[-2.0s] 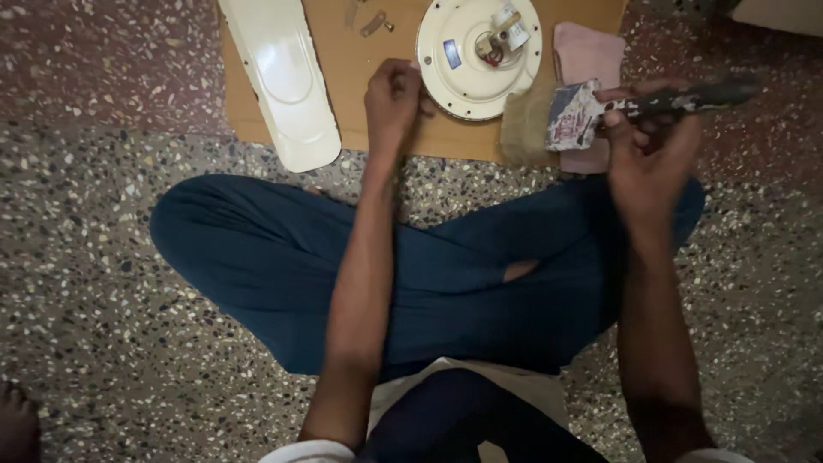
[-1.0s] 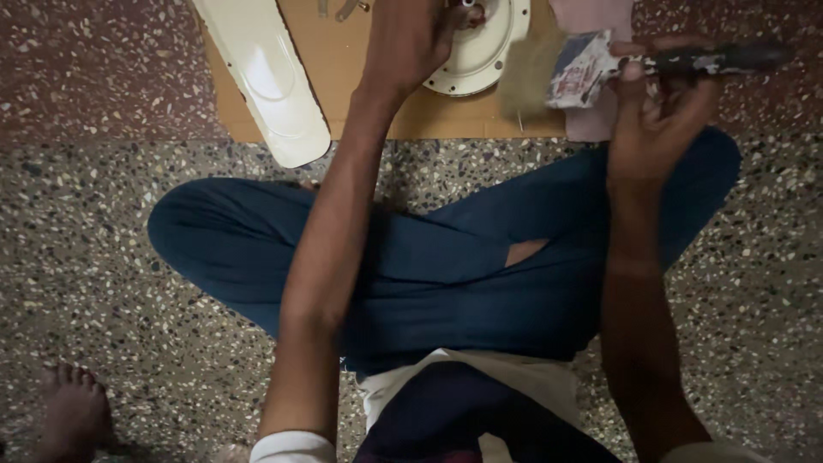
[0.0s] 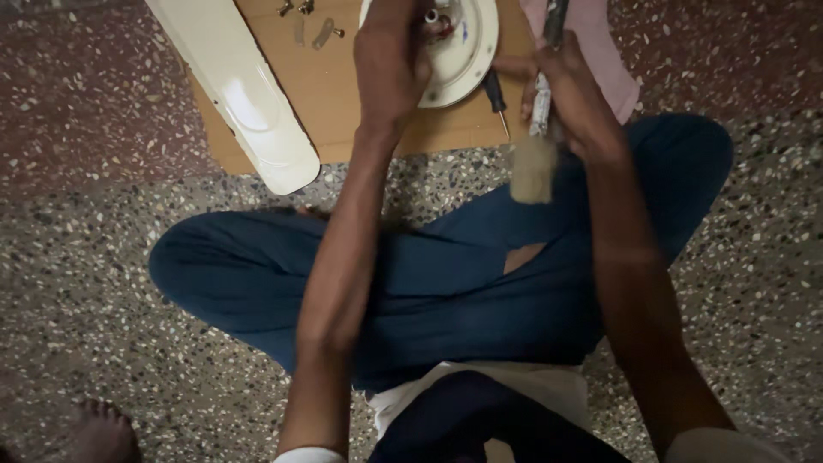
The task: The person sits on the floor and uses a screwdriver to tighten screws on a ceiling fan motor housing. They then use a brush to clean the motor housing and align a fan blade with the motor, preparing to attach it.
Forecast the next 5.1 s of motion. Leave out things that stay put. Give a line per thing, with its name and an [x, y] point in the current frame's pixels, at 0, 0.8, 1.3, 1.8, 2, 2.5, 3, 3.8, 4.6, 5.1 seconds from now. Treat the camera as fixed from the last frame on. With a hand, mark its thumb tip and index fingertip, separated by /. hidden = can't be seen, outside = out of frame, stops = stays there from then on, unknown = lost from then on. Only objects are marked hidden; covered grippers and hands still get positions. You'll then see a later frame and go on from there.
paint brush with black handle: [543, 93] [541, 64] [595, 11] [572, 71] [597, 21] [578, 95] [543, 49] [542, 67] [528, 45] [561, 5]
left hand: [415, 33]/[424, 1] [419, 32]/[424, 10] [421, 31]/[419, 13] [426, 28]/[419, 16] [425, 29]/[417, 13] [424, 25]/[418, 13] [423, 26]/[419, 14] [414, 21]/[410, 9] stops
right hand: [542, 46]/[540, 41] [561, 5]/[552, 9] [606, 30]/[626, 9] [592, 66]/[599, 48] [613, 29]/[649, 9] [615, 66]/[605, 53] outside [521, 6]/[518, 9] [527, 51]/[527, 51] [567, 11]/[570, 0]

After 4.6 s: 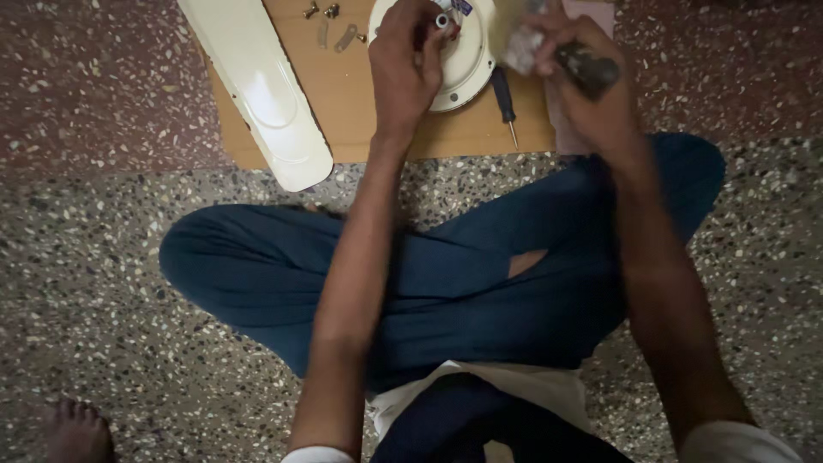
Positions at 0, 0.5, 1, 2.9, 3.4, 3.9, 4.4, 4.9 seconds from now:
paint brush with black handle: [547, 54] [580, 18] [620, 100] hidden outside outside hidden hidden
round cream fan motor housing: [435, 46] [435, 46] [436, 42] [430, 39] [432, 42] [431, 29] [436, 31] [447, 44]
left hand: [438, 28]/[433, 16] [440, 27]/[436, 17] [437, 29]/[432, 15] [435, 22]/[428, 7] [432, 26]/[429, 15] [434, 20]/[430, 9] [439, 28]/[435, 16] [426, 70]/[409, 27]
right hand: [545, 59]/[546, 59] [586, 23]/[589, 13] [632, 8]/[614, 13] unknown

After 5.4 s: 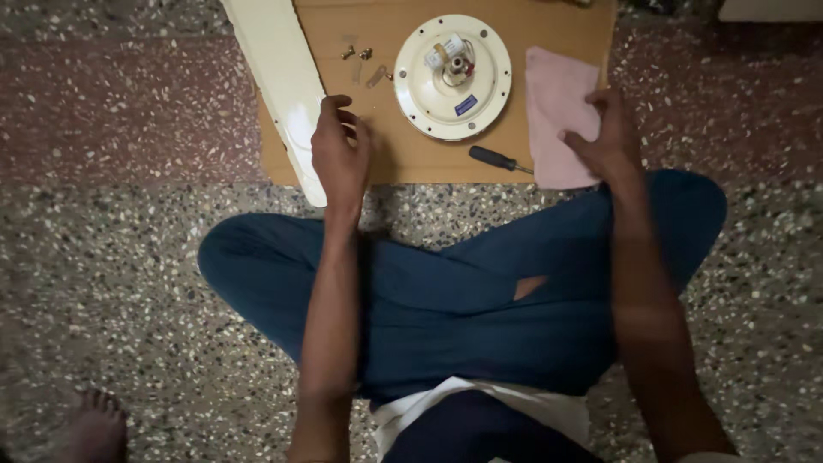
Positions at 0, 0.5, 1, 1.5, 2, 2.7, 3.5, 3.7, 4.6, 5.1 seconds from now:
round cream fan motor housing: [453, 77] [453, 77] [446, 58] [442, 60] [453, 56] stops
cream fan blade: [283, 77] [283, 77] [283, 77] [283, 77] [269, 83] [266, 54] [164, 44] [246, 51] [472, 78] [453, 47]
left hand: [360, 122]/[347, 102] [380, 122]/[376, 115] [397, 109]/[408, 98] [410, 115]/[402, 80] [332, 113]/[278, 92] [323, 114]/[237, 95] [194, 141]/[109, 87] [203, 176]/[140, 109] [318, 142]/[265, 76] [363, 107]/[362, 71]
right hand: [562, 134]/[591, 95] [538, 110]/[544, 69] [505, 101]/[491, 61] [475, 123]/[471, 74] [492, 124]/[491, 77] [536, 123]/[544, 87] [535, 122]/[542, 90] [513, 124]/[515, 92] [560, 113]/[563, 89] [557, 112]/[565, 87]

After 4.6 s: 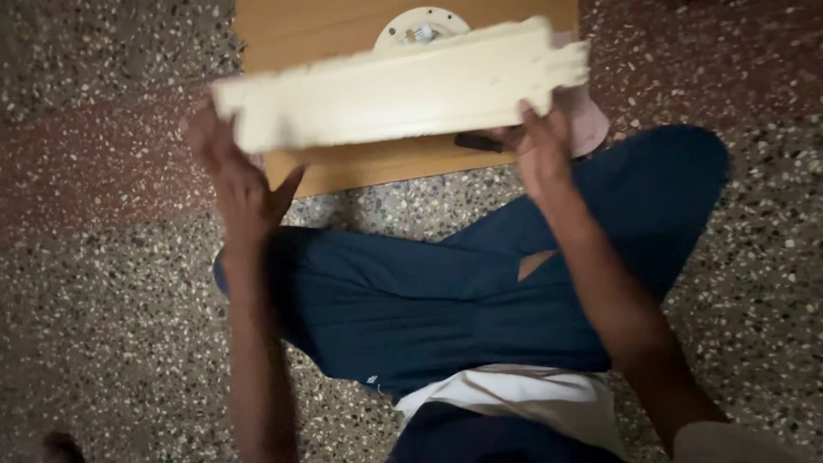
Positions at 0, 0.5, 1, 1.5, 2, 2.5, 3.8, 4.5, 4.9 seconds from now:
cream fan blade: [399, 90] [404, 59] [289, 116] [270, 150] [261, 160] [262, 146] [209, 124] [224, 121] [242, 120]
left hand: [299, 166]/[238, 116] [329, 129]/[328, 96] [307, 140]/[290, 125] [248, 200]/[275, 122] [252, 169]/[249, 108] [301, 158]/[308, 142] [261, 113]/[253, 106] [274, 111]/[266, 105] [278, 112]/[278, 109]
right hand: [519, 102]/[520, 79] [513, 103]/[519, 77] [468, 119]/[461, 110] [488, 138]/[469, 133] [478, 132]/[464, 112] [463, 141]/[453, 133] [490, 100]/[489, 90] [486, 104]/[483, 93] [488, 104]/[484, 96]

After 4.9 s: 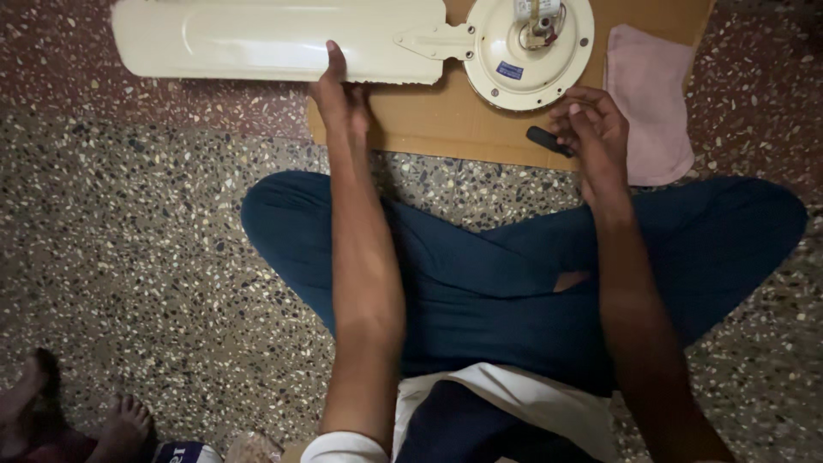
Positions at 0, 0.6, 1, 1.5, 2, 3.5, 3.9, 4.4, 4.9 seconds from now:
cream fan blade: [289, 41] [293, 42] [293, 41] [295, 43] [294, 44] [298, 44] [309, 50] [257, 52] [191, 80]
left hand: [331, 44]/[329, 38] [332, 44]/[324, 37] [333, 48]/[324, 40] [331, 48]/[330, 39] [329, 48]/[320, 39] [378, 59]/[349, 43] [388, 58]/[357, 42] [332, 52]/[304, 37] [267, 77]/[233, 72]
right hand: [571, 105]/[568, 95] [568, 109]/[565, 98] [569, 109]/[569, 95] [569, 106]/[579, 94] [547, 60]/[580, 27] [481, 98]/[462, 58] [481, 98]/[463, 62] [498, 85]/[591, 6] [512, 105]/outside

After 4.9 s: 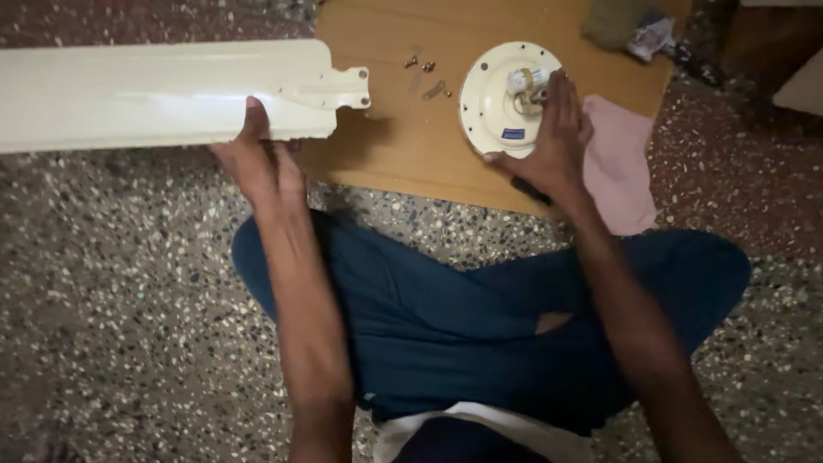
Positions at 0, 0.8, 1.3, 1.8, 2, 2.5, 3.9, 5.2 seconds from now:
cream fan blade: [167, 95] [168, 109] [178, 117] [181, 113] [187, 118] [196, 119] [210, 118] [206, 117]
small metal screw: [430, 67] [430, 67] [430, 67] [438, 56] [446, 17] [423, 19] outside outside
small brass screw: [447, 93] [447, 93] [447, 93] [447, 93] [447, 93] [447, 93] [447, 93] outside
left hand: [254, 102]/[213, 91] [261, 107]/[225, 98] [266, 107]/[231, 98] [265, 106]/[233, 94] [270, 111]/[238, 100] [269, 112]/[239, 98] [276, 111]/[254, 98] [280, 111]/[253, 97]
right hand: [486, 156]/[558, 77] [495, 133]/[574, 91] [448, 71]/[434, 52] [446, 50]/[448, 42] [456, 12]/[454, 6] [432, 15]/[427, 10] outside outside

